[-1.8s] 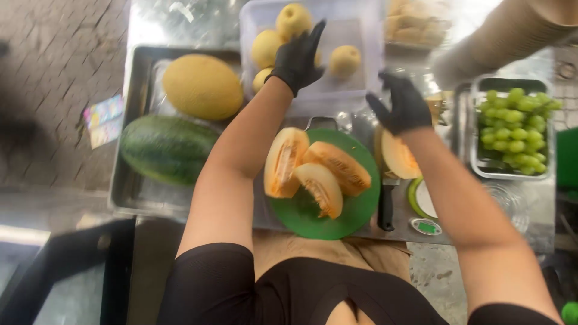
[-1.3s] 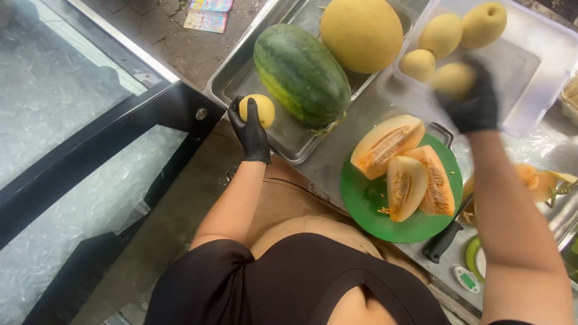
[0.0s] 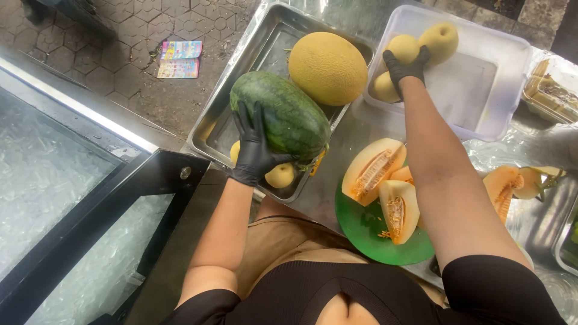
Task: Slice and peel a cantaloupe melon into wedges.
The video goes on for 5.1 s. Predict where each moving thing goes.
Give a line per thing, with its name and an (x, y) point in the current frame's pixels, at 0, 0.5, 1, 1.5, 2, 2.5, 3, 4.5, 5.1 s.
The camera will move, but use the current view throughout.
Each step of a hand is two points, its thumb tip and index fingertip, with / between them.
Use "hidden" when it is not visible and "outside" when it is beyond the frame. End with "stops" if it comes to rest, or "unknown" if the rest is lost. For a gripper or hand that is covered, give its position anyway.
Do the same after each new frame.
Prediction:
large yellow pear: (439, 42) (439, 42) (439, 42) (439, 42) (439, 42) (439, 42) (399, 55) (237, 142) (237, 142)
yellow pear: (403, 49) (403, 49) (396, 64) (389, 79) (313, 3) (299, 22) stops
yellow pear: (387, 87) (398, 90) (416, 69) (267, 41) (274, 56) stops
melon end scraps with stem: (533, 182) (533, 182) (533, 182) (533, 182) (533, 182) (533, 182) hidden (497, 172) (460, 125)
left hand: (297, 157)/(255, 102) (299, 108)/(279, 73) (408, 89)/(399, 35) (281, 55)/(258, 30) (313, 93)/(294, 68) (310, 95)/(288, 74) (299, 97)/(288, 74) (407, 244)/(411, 224) (414, 219)/(415, 201)
right hand: (385, 56)/(426, 44) (408, 58)/(424, 56) (447, 41)/(418, 42) (377, 98)/(389, 60) (304, 23)/outside unknown

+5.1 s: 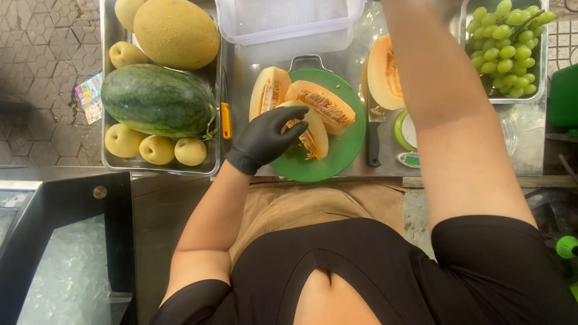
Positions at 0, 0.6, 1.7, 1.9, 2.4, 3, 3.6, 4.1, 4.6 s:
cantaloupe wedge: (385, 72) (399, 63) (356, 102) (285, 128) (201, 165) (250, 142) (253, 79) (275, 18) (264, 50)
black-handled kitchen knife: (374, 125) (374, 125) (374, 125) (374, 125) (380, 89) (334, 130) (302, 66) outside (344, 10)
translucent plastic tub: (291, 16) outside (297, 1) stops
melon end scraps with stem: (345, 30) outside stops
left hand: (306, 125)/(306, 110) (330, 30)/(331, 5) (319, 76)/(343, 56) (256, 109)/(296, 91) (164, 146)/(201, 118) (239, 115)/(266, 101) (249, 52)/(276, 45) (265, 14)/(294, 8) (262, 33)/(298, 29)
right hand: outside/(383, 5) (376, 99)/(423, 41) (349, 135)/(414, 64) (325, 129)/(364, 68) (372, 123)/(381, 106) (345, 126)/(332, 131) (332, 90)/(337, 90) (316, 9)/(330, 27) (353, 27)/(348, 47)

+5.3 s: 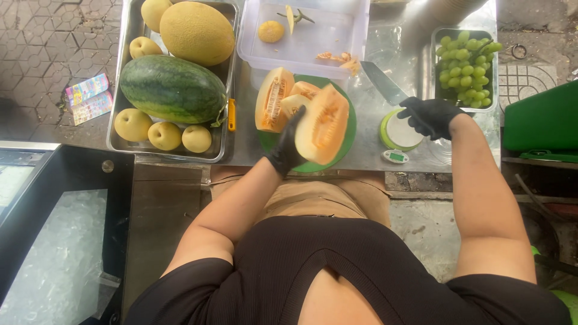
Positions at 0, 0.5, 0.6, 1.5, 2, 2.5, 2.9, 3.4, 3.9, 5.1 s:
cantaloupe wedge: (322, 124) (377, 104) (374, 103) (374, 68) stops
cantaloupe wedge: (294, 106) (294, 106) (294, 106) (304, 107) (298, 47) (291, 6) outside (285, 9) (302, 10) (296, 28)
black-handled kitchen knife: (388, 88) (401, 76) (402, 73) (337, 88) (356, 42) (316, 50) (344, 41) (308, 63) (285, 42) (304, 40)
left hand: (325, 103)/(346, 101) (358, 102)/(369, 104) (360, 104)/(367, 107) (291, 114)/(303, 119) (273, 36)/(305, 27) (265, 8)/(263, 13) outside/(240, 0) outside outside (277, 22)/(307, 23)
right hand: (403, 103)/(399, 119) (412, 100)/(407, 109) (410, 104)/(405, 114) (319, 128)/(328, 128) (331, 86)/(340, 87) (341, 91)/(342, 65) (349, 78)/(353, 56) (342, 90)/(333, 72) (325, 69)/(315, 52) (338, 63)/(331, 49)

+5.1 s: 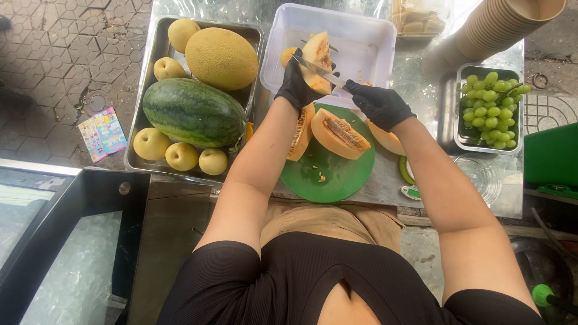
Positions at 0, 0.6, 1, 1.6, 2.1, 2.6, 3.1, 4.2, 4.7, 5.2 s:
cantaloupe wedge: (316, 63) (319, 65) (321, 67) (318, 64) (309, 45) (288, 38) (276, 38) (332, 77) (322, 77) (326, 101)
black-handled kitchen knife: (323, 73) (320, 68) (318, 52) (343, 66) (355, 28) (345, 31) (357, 46) (353, 19) (360, 21) (396, 42)
left hand: (296, 48)/(326, 51) (299, 48)/(326, 50) (308, 49)/(331, 51) (299, 48)/(326, 48) (289, 36)/(293, 29) (273, 31)/(256, 25) (250, 34)/(254, 32) (317, 54)/(343, 58) (307, 54)/(331, 61) (301, 76)/(334, 80)
right hand: (356, 98)/(350, 83) (349, 94)/(343, 79) (350, 81)/(345, 67) (352, 66)/(354, 75) (327, 77)/(361, 46) (349, 78)/(356, 54) (370, 86)/(369, 66) (335, 73)/(354, 54) (349, 55)/(354, 56) (387, 63)/(367, 74)

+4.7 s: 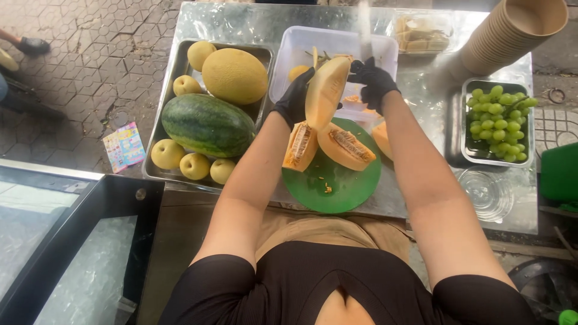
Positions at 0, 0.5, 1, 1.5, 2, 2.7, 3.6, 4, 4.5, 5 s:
cantaloupe wedge: (327, 90) (331, 114) (336, 161) (359, 125) (323, 84) (327, 69) (329, 76) (329, 81) stops
black-handled kitchen knife: (365, 36) (399, 57) (389, 111) (475, 111) (366, 73) (303, 101) (303, 79) (302, 84) (306, 79) (301, 76)
left hand: (313, 68)/(336, 75) (306, 90)/(339, 94) (310, 137)/(341, 142) (292, 121)/(331, 112) (297, 43)/(321, 55) (311, 33)/(329, 49) (321, 32)/(329, 47) (326, 36)/(334, 45) (329, 37)/(344, 39) (315, 35)/(325, 19)
right hand: (354, 69)/(359, 69) (389, 77)/(370, 87) (365, 149)/(362, 147) (404, 134)/(398, 126) (358, 121)/(384, 81) (335, 119)/(329, 92) (338, 112)/(339, 76) (339, 117)/(340, 74) (348, 109)/(345, 67) (340, 106)/(341, 63)

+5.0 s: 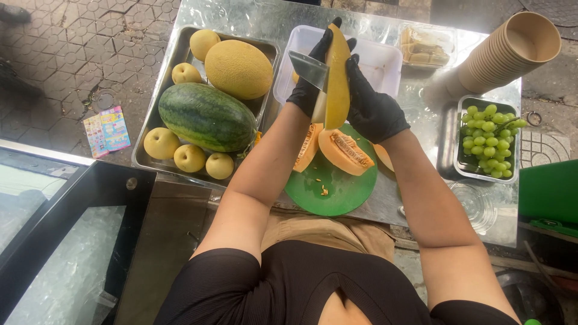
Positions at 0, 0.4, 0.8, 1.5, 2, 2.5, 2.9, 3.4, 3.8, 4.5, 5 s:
cantaloupe wedge: (331, 81) (330, 83) (329, 89) (332, 91) (312, 104) (312, 81) (314, 48) (30, 191) outside hidden hidden
black-handled kitchen knife: (312, 70) (315, 62) (322, 50) (339, 31) (344, 53) (369, 49) outside (133, 17) (1, 115) outside outside
strip of yellow melon rind: (338, 83) (338, 85) (343, 91) (361, 94) (375, 76) (375, 76) (375, 76) (375, 76) hidden hidden hidden
left hand: (326, 33)/(337, 19) (332, 37)/(347, 22) (335, 41)/(354, 27) (340, 52)/(357, 47) (318, 80)/(336, 88) (291, 60)/(315, 62) (244, 84)/(280, 64) (85, 275)/(45, 203) outside unknown
right hand: (347, 105)/(353, 61) (350, 102)/(353, 60) (346, 93)/(354, 57) (354, 80)/(360, 53) (360, 58)/(350, 84) (331, 96)/(345, 71) (328, 34)/outside (149, 60)/(118, 21) (73, 172)/(37, 142) outside outside

